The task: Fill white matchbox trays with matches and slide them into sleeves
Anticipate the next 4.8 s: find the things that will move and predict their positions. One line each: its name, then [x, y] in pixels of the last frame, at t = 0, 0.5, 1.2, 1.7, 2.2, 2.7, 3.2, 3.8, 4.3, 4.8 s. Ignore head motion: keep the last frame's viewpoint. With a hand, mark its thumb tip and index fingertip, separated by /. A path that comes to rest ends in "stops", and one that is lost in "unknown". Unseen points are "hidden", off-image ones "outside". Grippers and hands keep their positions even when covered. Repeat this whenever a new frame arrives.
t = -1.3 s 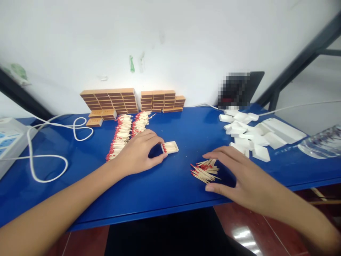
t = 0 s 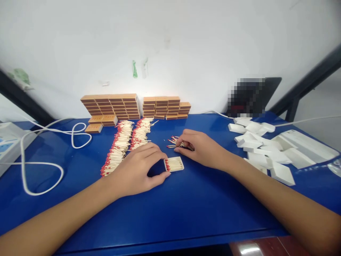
red-tipped match: hidden [174, 148] [178, 151] [170, 156] [171, 155] hidden hidden hidden hidden hidden
red-tipped match: hidden hidden hidden hidden hidden hidden hidden [174, 149] [174, 149] [171, 157]
left hand: [169, 172]/[170, 163] [168, 170]/[169, 160] [168, 169]/[169, 160] [166, 166]/[165, 156] [166, 165]/[165, 156] [166, 165]/[165, 156] [167, 167]/[166, 157] [167, 168]/[167, 159] [168, 169]/[168, 160] [166, 166]/[165, 157]
right hand: [176, 148]/[178, 150] [177, 147]/[181, 151] [179, 148]/[184, 152] [177, 153]/[179, 158] [177, 152]/[179, 155] [177, 155]/[180, 158] [181, 145]/[186, 148] [180, 148]/[184, 152] [179, 148]/[179, 151] [177, 155]/[179, 159]

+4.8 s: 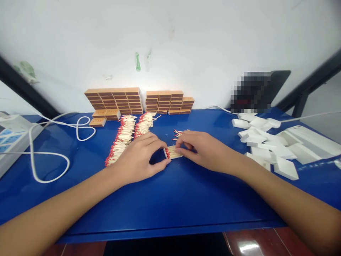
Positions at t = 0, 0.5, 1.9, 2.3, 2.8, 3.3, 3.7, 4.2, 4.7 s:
red-tipped match: hidden [178, 143] [174, 150] [173, 151] hidden hidden hidden hidden hidden
right hand: [179, 148]/[181, 153] [183, 142]/[187, 147] [180, 146]/[181, 150] [178, 148]/[183, 151] [178, 150]/[184, 153] [181, 148]/[185, 153] [179, 150]/[182, 153] [178, 150]/[180, 150] [194, 102]/[199, 109]

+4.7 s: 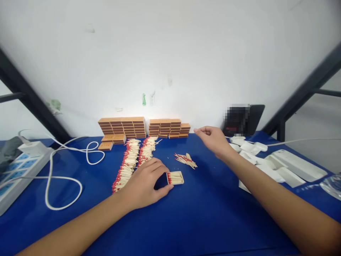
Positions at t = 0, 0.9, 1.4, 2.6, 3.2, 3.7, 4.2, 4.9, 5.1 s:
white matchbox tray full of matches: [175, 178] [159, 150] [160, 149] hidden hidden hidden hidden hidden hidden
orange-brown matchbox sleeve: [185, 125] [176, 143] [175, 145] [164, 160] [109, 146] [112, 146] [116, 145] [116, 144] hidden
left hand: [172, 185]/[171, 175] [157, 157]/[151, 152] [158, 157]/[153, 151] [166, 168]/[161, 155] [122, 148]/[111, 140] [114, 146]/[114, 145] [121, 147]/[121, 144] [117, 147]/[120, 140] [120, 147]/[123, 145]
right hand: [192, 130]/[196, 135] [179, 139]/[183, 146] [176, 143]/[179, 150] [168, 159]/[160, 149] [177, 146]/[177, 150] [176, 149]/[176, 154] [175, 149]/[177, 155] [178, 146]/[181, 154] [177, 147]/[182, 155]

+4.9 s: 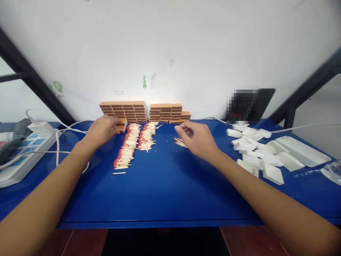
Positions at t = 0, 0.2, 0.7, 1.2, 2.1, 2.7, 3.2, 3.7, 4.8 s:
white matchbox tray: hidden hidden hidden hidden [196, 129] [175, 161] [175, 161] [175, 161] [168, 158]
left hand: [118, 130]/[121, 125] [120, 131]/[124, 129] [120, 130]/[124, 126] [134, 126]/[134, 123] [147, 138]/[148, 135] [164, 165]/[167, 152] [162, 161]/[166, 152] [166, 166]/[170, 150] [167, 165]/[166, 155]
right hand: [176, 128]/[179, 136] [175, 129]/[179, 137] [178, 125]/[181, 132] [213, 110]/[212, 114] [204, 131]/[206, 132] [195, 138]/[186, 135] [189, 143]/[188, 142] [188, 144]/[193, 146] [168, 161]/[173, 163]

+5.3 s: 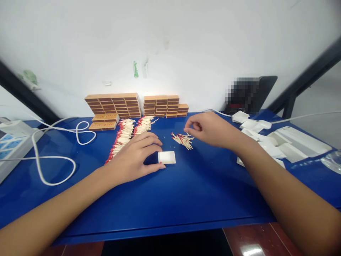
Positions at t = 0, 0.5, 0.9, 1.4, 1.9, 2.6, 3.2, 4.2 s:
red-tipped match: hidden hidden hidden [188, 140] [169, 151] [165, 160] hidden hidden
red-tipped match: hidden hidden hidden hidden hidden hidden [190, 140] [165, 154]
right hand: [187, 131]/[189, 134] [192, 141]/[192, 140] [193, 142]/[194, 143] [193, 142]/[197, 143] [177, 154]/[180, 156] [169, 157]/[171, 160] [196, 138]/[195, 139] [171, 153]/[174, 157]

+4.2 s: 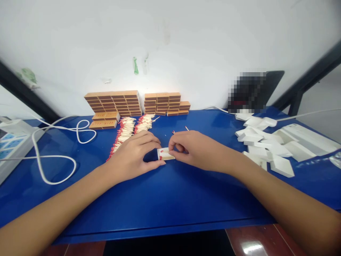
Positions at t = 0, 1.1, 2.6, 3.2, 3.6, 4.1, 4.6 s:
red-tipped match: hidden hidden [186, 134] [173, 136] [165, 152] hidden hidden
right hand: [173, 152]/[175, 155] [189, 133]/[190, 133] [189, 134]/[190, 135] [176, 135]/[181, 139] [169, 147]/[170, 150] [175, 139]/[175, 142] [192, 137]/[194, 139]

